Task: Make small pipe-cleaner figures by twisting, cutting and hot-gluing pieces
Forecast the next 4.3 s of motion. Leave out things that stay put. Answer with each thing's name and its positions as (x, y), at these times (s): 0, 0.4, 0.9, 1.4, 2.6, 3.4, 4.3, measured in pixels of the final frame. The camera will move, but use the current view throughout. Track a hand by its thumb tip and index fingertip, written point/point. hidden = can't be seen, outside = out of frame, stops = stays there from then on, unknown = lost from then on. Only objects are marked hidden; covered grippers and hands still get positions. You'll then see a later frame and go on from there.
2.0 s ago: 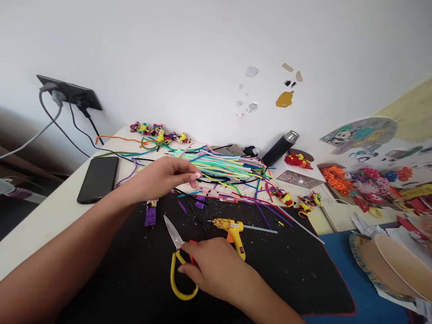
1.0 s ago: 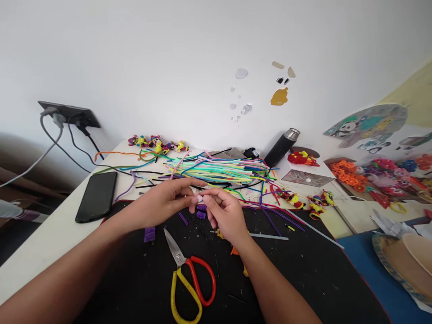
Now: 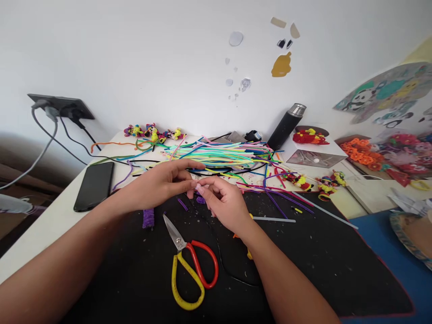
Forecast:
pale pink pipe cleaner: (197, 186) (203, 183) (202, 184) (202, 183) (204, 177) (180, 155) (195, 166)
left hand: (200, 183)/(206, 170) (204, 183)/(198, 188) (202, 185)/(190, 193) (205, 186)/(192, 197) (200, 176)/(190, 185) (184, 160)/(173, 174) (197, 166)/(188, 179)
right hand: (199, 186)/(195, 186) (205, 181)/(202, 183) (202, 184)/(197, 181) (205, 183)/(204, 186) (219, 172)/(215, 178) (194, 236)/(194, 237) (218, 178)/(216, 179)

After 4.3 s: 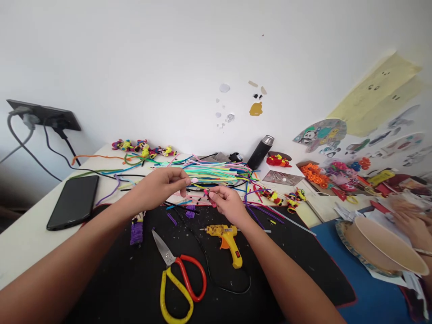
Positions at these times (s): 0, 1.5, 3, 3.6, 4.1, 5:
pale pink pipe cleaner: (192, 181) (205, 186) (204, 183) (207, 191) (198, 187) (198, 197)
small pinkish-red lighter: (207, 193) (208, 210) (220, 188) (222, 186) (221, 186) hidden
left hand: (195, 181)/(185, 193) (214, 191)/(204, 194) (215, 188)/(203, 194) (210, 197)/(204, 203) (209, 190)/(197, 198) (216, 197)/(204, 203)
right hand: (208, 193)/(206, 194) (202, 194)/(199, 203) (218, 185)/(213, 192) (213, 184)/(212, 191) (217, 184)/(211, 191) (202, 191)/(207, 206)

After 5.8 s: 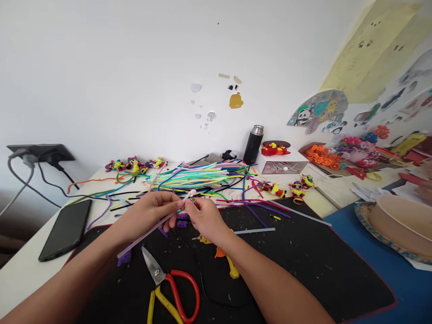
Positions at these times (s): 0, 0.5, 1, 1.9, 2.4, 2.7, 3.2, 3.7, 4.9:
pale pink pipe cleaner: (178, 207) (178, 204) (178, 205) (174, 199) (184, 194) (184, 194) (184, 196) (175, 190) (179, 199)
left hand: (192, 206)/(181, 216) (188, 203)/(178, 216) (183, 203)/(173, 217) (182, 198)/(176, 209) (179, 198)/(175, 203) (179, 198)/(176, 204) (180, 196)/(177, 204) (171, 188)/(168, 196) (174, 194)/(170, 202)
right hand: (184, 201)/(194, 215) (182, 202)/(193, 216) (185, 198)/(195, 213) (174, 207)/(184, 222) (194, 187)/(190, 196) (190, 190)/(196, 198) (184, 196)/(190, 204) (182, 199)/(187, 217) (181, 206)/(192, 217)

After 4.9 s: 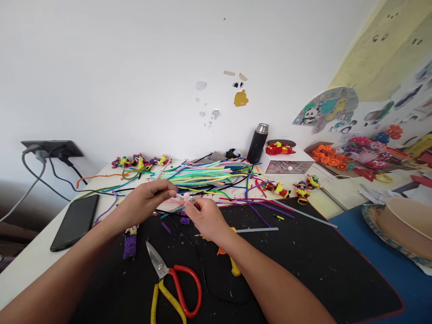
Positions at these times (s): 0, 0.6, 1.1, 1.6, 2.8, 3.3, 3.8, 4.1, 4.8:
right hand: (184, 203)/(195, 214) (184, 203)/(194, 214) (182, 204)/(194, 216) (186, 201)/(196, 213) (181, 202)/(192, 216) (180, 203)/(193, 217) (179, 202)/(186, 219) (179, 201)/(187, 218) (181, 199)/(191, 214)

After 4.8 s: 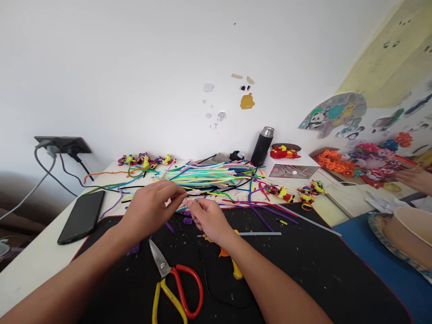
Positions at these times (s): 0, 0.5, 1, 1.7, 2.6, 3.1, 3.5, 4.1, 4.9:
pale pink pipe cleaner: (189, 193) (187, 188) (190, 194) (190, 194) (189, 198) (189, 201) (188, 196) (166, 185) (157, 190)
small pinkish-red lighter: hidden hidden (208, 192) (208, 191) (204, 195) (204, 194) (204, 193) (216, 212) (226, 222)
left hand: (184, 194)/(183, 198) (183, 189)/(178, 198) (187, 194)/(181, 204) (188, 196)/(180, 206) (190, 203)/(180, 213) (190, 203)/(180, 213) (187, 200)/(176, 209) (166, 187)/(158, 198) (154, 194)/(152, 203)
right hand: (186, 199)/(195, 215) (197, 190)/(194, 201) (196, 191)/(197, 195) (198, 190)/(196, 192) (193, 195)/(190, 199) (192, 195)/(195, 202) (195, 192)/(194, 199) (203, 217)/(212, 221) (168, 310)/(175, 285)

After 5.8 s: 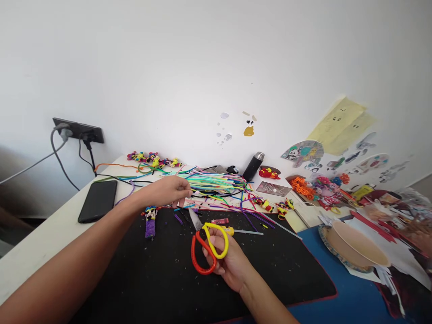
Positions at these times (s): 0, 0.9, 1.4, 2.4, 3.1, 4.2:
red and yellow handled scissors: (205, 239) (201, 221) (208, 211) (207, 218) stops
pale pink pipe cleaner: (192, 192) (182, 193) (189, 186) (192, 181) (194, 189) (195, 192)
left hand: (196, 196)/(186, 201) (201, 185)/(195, 190) (203, 179)/(197, 186) (191, 180)/(185, 187) (193, 190)/(187, 196) (192, 193)/(186, 199)
right hand: (207, 235)/(209, 239) (204, 220)/(202, 221) (211, 200)/(202, 210) (207, 211)/(193, 210) (202, 212)/(192, 212) (200, 211)/(194, 217)

